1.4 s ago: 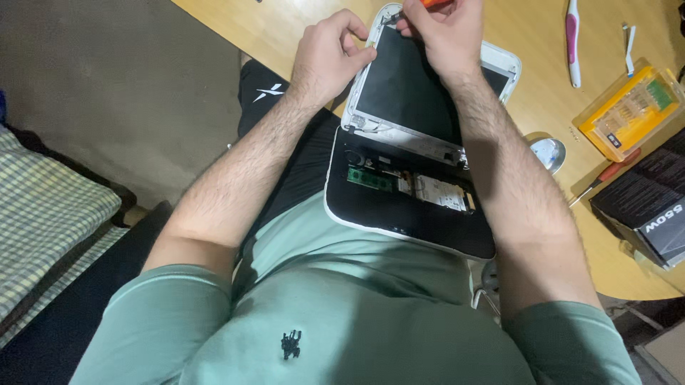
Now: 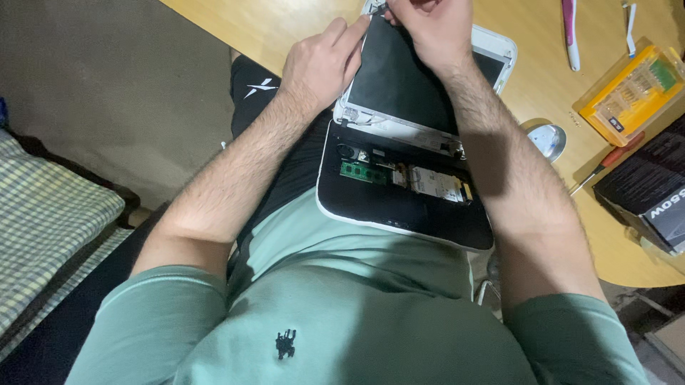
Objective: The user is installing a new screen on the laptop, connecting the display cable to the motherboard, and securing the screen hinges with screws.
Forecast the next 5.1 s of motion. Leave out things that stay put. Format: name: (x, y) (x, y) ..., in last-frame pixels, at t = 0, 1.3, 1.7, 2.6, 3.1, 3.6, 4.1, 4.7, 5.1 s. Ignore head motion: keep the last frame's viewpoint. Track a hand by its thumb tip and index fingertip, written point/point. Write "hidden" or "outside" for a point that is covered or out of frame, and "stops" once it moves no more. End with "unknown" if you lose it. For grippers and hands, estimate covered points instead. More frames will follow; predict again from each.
small orange-handled screwdriver: hidden hidden (382, 5) (379, 7) (377, 8) (463, 36) (565, 68) (540, 106) (538, 99)
white partly disassembled laptop: (405, 139) (406, 139) (403, 139) (403, 140) (402, 140) (400, 141) (396, 142) (389, 132) (374, 124)
left hand: (363, 44)/(370, 18) (369, 46)/(373, 16) (368, 44)/(374, 15) (368, 42)/(374, 16) (367, 42)/(373, 14) (367, 43)/(372, 16) (354, 48)/(363, 22) (334, 70)/(337, 47) (322, 51)/(330, 28)
right hand: outside outside (382, 1)/outside (387, 4)/(411, 6) outside outside (533, 64)/(546, 59) (540, 115)/(549, 94) (538, 119)/(543, 90)

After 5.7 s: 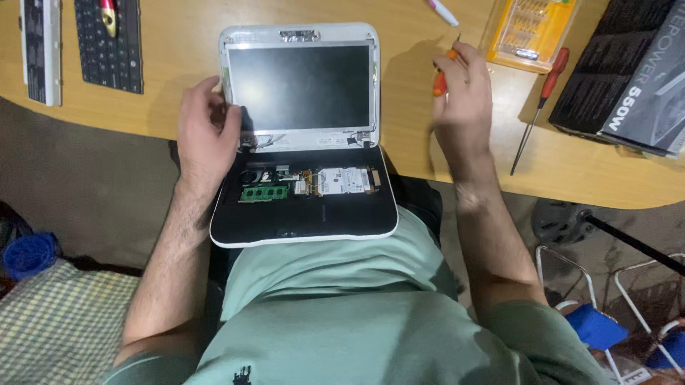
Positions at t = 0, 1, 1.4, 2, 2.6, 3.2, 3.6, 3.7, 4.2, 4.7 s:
small orange-handled screwdriver: (443, 73) (422, 133) (420, 131) (420, 131) (419, 130) (416, 134) (403, 126) (398, 125) (390, 128) (390, 125)
left hand: (235, 112)/(219, 85) (353, 135)/(374, 122) (345, 127)/(375, 122) (342, 134)/(376, 133) (340, 134)/(374, 131) (342, 136)/(373, 132) stops
right hand: (446, 82)/(438, 61) (403, 135)/(411, 132) (402, 129)/(408, 130) (402, 129)/(408, 130) (402, 129)/(409, 129) (399, 133)/(407, 132) (385, 135)/(398, 125) (386, 132)/(394, 124) (379, 133)/(393, 132) (379, 145)/(389, 132)

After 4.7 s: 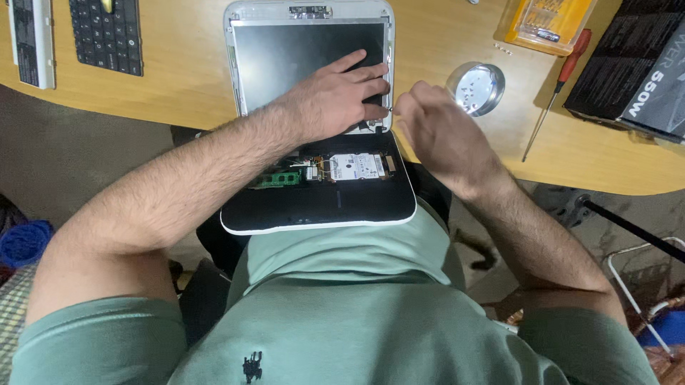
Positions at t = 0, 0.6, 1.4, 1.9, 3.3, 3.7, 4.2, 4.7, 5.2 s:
right hand: (395, 131)/(406, 118) (398, 113)/(404, 111) (402, 113)/(397, 106) (401, 110)/(425, 118) (397, 112)/(403, 104) (396, 109)/(416, 114) (409, 117)/(431, 125) (395, 119)/(434, 134) (391, 124)/(414, 114)

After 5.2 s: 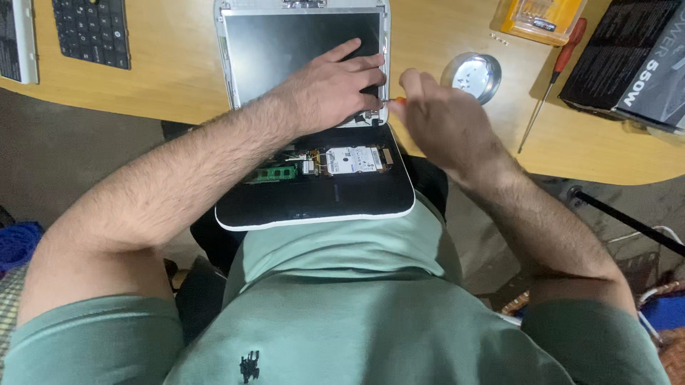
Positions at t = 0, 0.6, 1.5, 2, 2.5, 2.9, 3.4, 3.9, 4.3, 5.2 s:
right hand: (388, 117)/(411, 106) (393, 109)/(394, 98) (395, 107)/(401, 108) (399, 107)/(417, 117) (387, 105)/(425, 125) (392, 101)/(430, 118) (392, 102)/(427, 119) (389, 115)/(409, 110) (390, 115)/(412, 101) (388, 117)/(409, 110)

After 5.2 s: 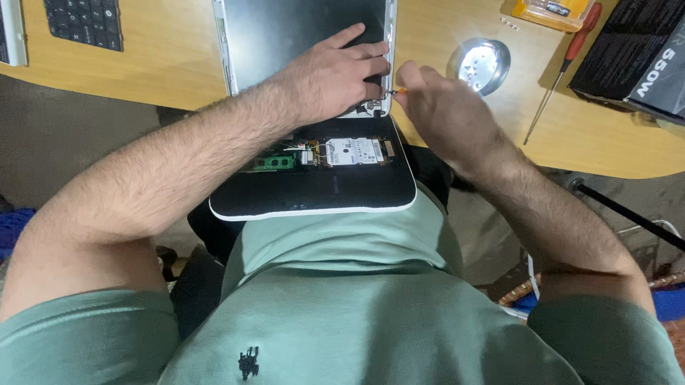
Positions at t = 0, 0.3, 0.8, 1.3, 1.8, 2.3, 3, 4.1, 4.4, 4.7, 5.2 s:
right hand: (392, 104)/(414, 96) (402, 91)/(404, 100) (423, 90)/(418, 103) (400, 96)/(400, 96) (406, 91)/(404, 96) (407, 91)/(423, 95) (391, 98)/(424, 113) (391, 98)/(423, 108) (390, 101)/(418, 104) (399, 99)/(413, 98) (403, 102)/(414, 98)

